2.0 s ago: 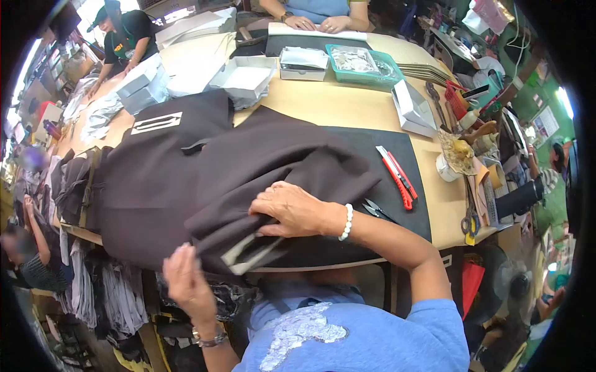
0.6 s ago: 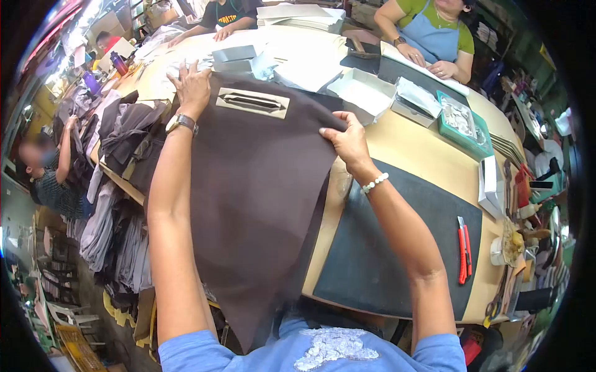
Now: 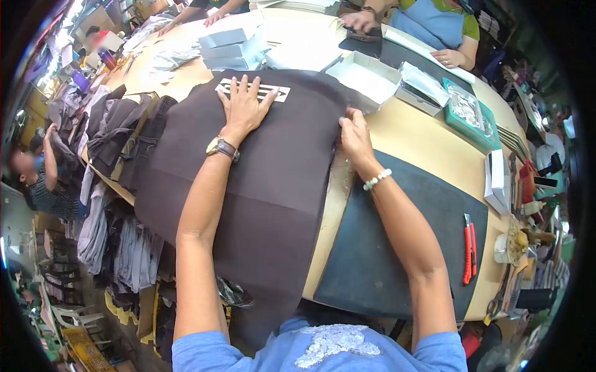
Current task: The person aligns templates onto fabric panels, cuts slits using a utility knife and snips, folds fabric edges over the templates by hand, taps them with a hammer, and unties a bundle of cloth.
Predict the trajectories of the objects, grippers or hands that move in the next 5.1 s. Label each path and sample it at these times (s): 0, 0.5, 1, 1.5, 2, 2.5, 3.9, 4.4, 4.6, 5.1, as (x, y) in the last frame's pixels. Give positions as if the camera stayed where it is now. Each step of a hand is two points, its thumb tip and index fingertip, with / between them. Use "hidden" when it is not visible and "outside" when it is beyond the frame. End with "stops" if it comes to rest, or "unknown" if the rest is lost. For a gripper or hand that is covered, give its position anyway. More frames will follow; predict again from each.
dark brown fabric panel with slot template: (247, 181) (226, 141) stops
dark brown fabric panel with slot template: hidden hidden hidden (447, 353) (447, 353) (452, 363) (298, 280) (218, 276) (177, 304) (313, 242)
hammer with wooden handle: hidden hidden (321, 184) (305, 163) stops
left hand: (275, 93)/(255, 77) (293, 98)/(271, 78) (297, 107)/(272, 85) (279, 98)/(269, 82) (272, 90)/(262, 68) (403, 205)/(402, 144) (221, 290)/(219, 283) (109, 317)/(103, 307) unknown
right hand: (335, 122)/(343, 112) (333, 152)/(329, 113) (369, 143)/(376, 83) (434, 231)/(450, 201) (453, 340)/(458, 347) outside (388, 310)/(400, 302) outside/(222, 370) outside (406, 284)/(418, 267)

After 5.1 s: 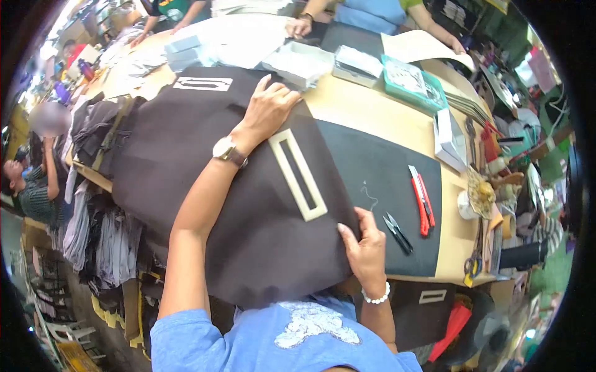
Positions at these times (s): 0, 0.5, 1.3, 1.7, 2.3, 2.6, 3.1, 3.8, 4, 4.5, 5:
dark brown fabric panel with slot template: (265, 209) (273, 193) (266, 200) (266, 200) (266, 200) (266, 200) (266, 200) (266, 200) (266, 200) (266, 200) (271, 211)
black thread snips: (398, 233) (398, 233) (377, 238) (384, 244) stops
red utility knife: (422, 200) (422, 200) (422, 200) (420, 198) (348, 190) (346, 189) (343, 173) (356, 195) (365, 209) (387, 225) (419, 202)
left hand: (294, 101)/(296, 97) (338, 236)/(337, 195) (359, 259)/(354, 219) (334, 195)/(317, 151) (331, 196)/(312, 150) unknown
right hand: (343, 226)/(354, 209) (394, 227)/(403, 219) (382, 250)/(385, 245) (418, 209)/(428, 203) (354, 207)/(350, 176) (353, 206)/(349, 175) (352, 182)/(341, 162) (375, 203)/(352, 186) (383, 223)/(365, 198) (397, 239)/(395, 210) (424, 209)/(437, 199)

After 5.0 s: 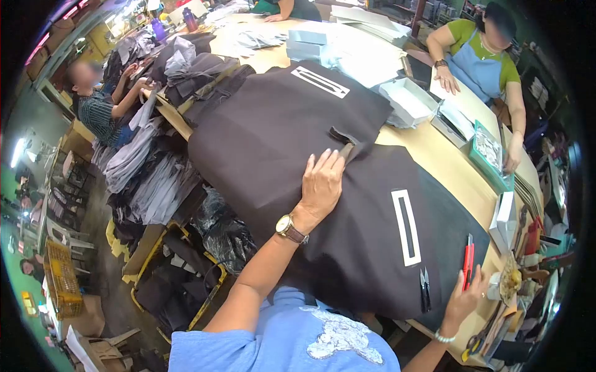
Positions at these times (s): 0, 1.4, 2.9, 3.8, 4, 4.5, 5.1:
dark brown fabric panel with slot template: (340, 223) (360, 233) (377, 237) (380, 238) (379, 239) (381, 238) (373, 251)
black thread snips: (425, 288) (409, 256) (415, 265) (421, 263) (421, 263) (428, 277) (447, 247)
left hand: (345, 167)/(342, 152) (398, 212)/(399, 207) (410, 237)/(410, 244) (416, 242)/(411, 254) (416, 244)/(412, 254) (421, 246)/(422, 246) (419, 257)/(424, 254)
right hand: (466, 273)/(479, 269) (417, 251)/(408, 240) (417, 266)/(419, 263) (420, 268)/(424, 266) (420, 267)/(423, 265) (419, 276)/(433, 256) (439, 237)/(436, 238)

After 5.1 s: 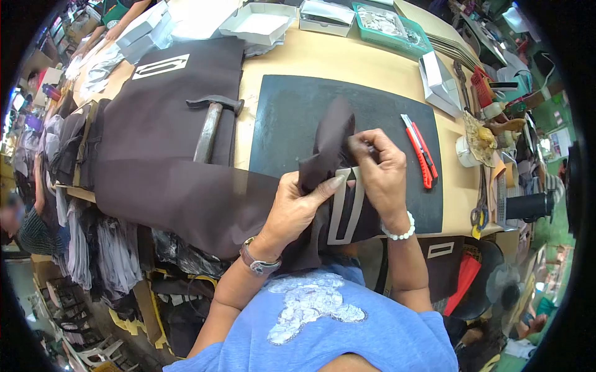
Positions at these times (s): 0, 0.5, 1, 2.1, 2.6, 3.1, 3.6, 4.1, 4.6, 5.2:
dark brown fabric panel with slot template: (303, 191) (296, 200) (128, 171) (260, 179) (252, 178) (261, 173) (270, 172) (275, 166) (266, 169) (262, 168)
black thread snips: (368, 151) (338, 215) (382, 175) (350, 198) (352, 195) (345, 201) (342, 198) (343, 189) (370, 119) (379, 127)
left hand: (339, 180)/(346, 172) (280, 186)/(309, 109) (41, 107)/(37, 102) (320, 160)/(324, 154) (322, 173)/(327, 163) (316, 163)/(317, 156) (321, 174)/(319, 167) (325, 174)/(322, 164) (315, 160)/(309, 146) (316, 162)/(317, 150)
right hand: (354, 142)/(353, 145) (346, 215)/(343, 204) (393, 176)/(386, 156) (355, 185)/(353, 179) (351, 179)/(355, 172) (349, 191)/(350, 188) (351, 191)/(353, 186) (349, 188)/(353, 185) (364, 121)/(371, 115) (329, 164)/(334, 159)

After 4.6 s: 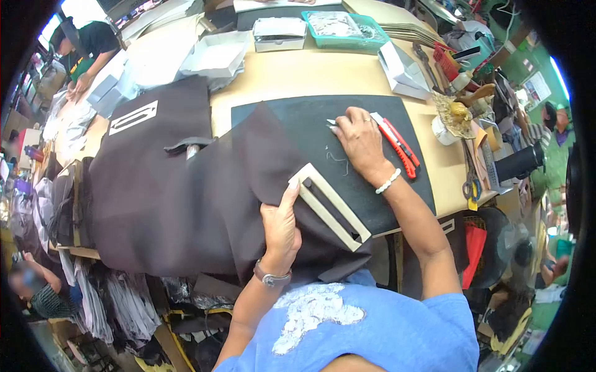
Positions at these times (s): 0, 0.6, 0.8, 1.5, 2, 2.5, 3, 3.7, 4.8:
dark brown fabric panel with slot template: (251, 200) (247, 200) (249, 201) (267, 205) (265, 225) (263, 222) (256, 220) (255, 223) (223, 156)
left hand: (295, 181)/(287, 169) (297, 184)/(295, 172) (292, 185)/(291, 174) (255, 191)/(242, 174) (313, 210)/(316, 201) (294, 201)/(295, 195) (291, 198)/(289, 183) (277, 194)/(270, 171) (147, 200)/(163, 175)
right hand: (335, 130)/(340, 123) (309, 183)/(312, 177) (294, 170)/(301, 168) (338, 219)/(338, 196) (335, 215)/(334, 197) (341, 216)/(344, 197) (302, 189)/(303, 156) (287, 190)/(290, 150) (348, 53)/(365, 42)

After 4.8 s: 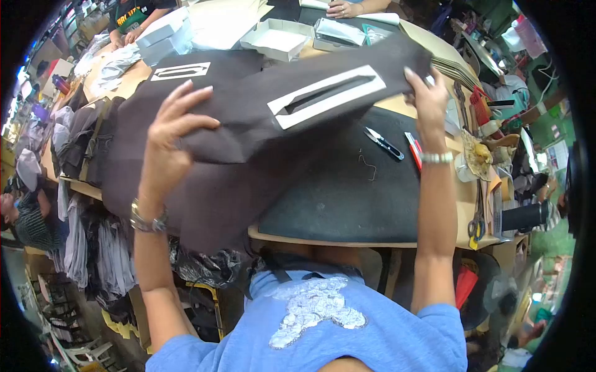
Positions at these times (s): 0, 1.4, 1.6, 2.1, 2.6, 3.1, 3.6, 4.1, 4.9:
dark brown fabric panel with slot template: (275, 126) (311, 160) (310, 160) (314, 160) (311, 160) (300, 163) (286, 162) (282, 155) (128, 284)
left hand: (185, 144)/(212, 124) (332, 198)/(326, 191) (331, 196)/(325, 191) (326, 200)/(326, 196) (315, 203)/(317, 198) (289, 211)/(285, 203) (274, 217)/(267, 206) (230, 185)/(219, 169) (81, 323)/(74, 315)
right hand: (404, 72)/(419, 67) (358, 196)/(355, 179) (352, 203)/(352, 185) (350, 205)/(348, 188) (337, 193)/(344, 164) (310, 200)/(319, 157) (290, 204)/(292, 161) (299, 169)/(302, 148) (154, 260)/(150, 251)

